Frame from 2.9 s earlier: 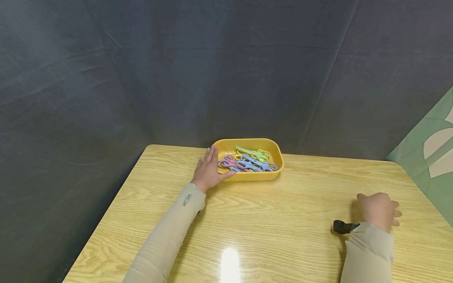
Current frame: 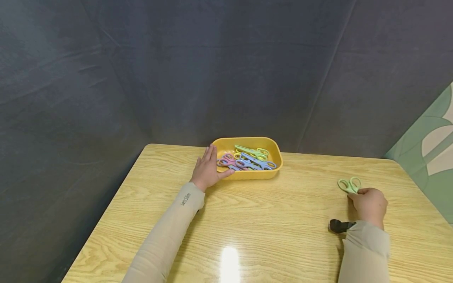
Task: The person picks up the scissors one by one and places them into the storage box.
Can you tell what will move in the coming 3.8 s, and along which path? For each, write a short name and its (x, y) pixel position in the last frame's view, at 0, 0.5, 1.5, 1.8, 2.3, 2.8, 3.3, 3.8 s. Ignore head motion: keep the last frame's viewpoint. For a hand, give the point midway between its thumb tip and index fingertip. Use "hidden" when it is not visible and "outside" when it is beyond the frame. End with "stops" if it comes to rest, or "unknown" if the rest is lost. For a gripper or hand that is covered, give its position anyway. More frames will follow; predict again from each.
light green scissors: (353, 193) (349, 191) (340, 186) (337, 182) (331, 176) (318, 173) (312, 167) (299, 161)
right hand: (360, 194) (357, 191) (349, 184) (347, 182) (338, 177) (325, 172) (319, 166) (307, 160)

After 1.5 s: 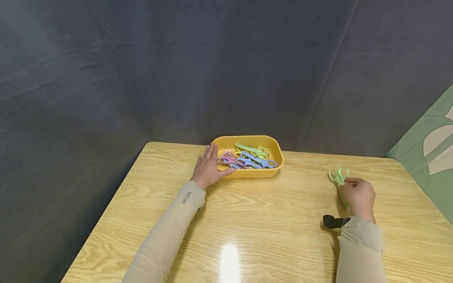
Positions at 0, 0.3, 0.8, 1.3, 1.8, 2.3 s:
light green scissors: (341, 185) (338, 181) (332, 175) (319, 172) (313, 166) (300, 160)
right hand: (350, 183) (348, 181) (339, 176) (326, 171) (320, 165) (308, 158)

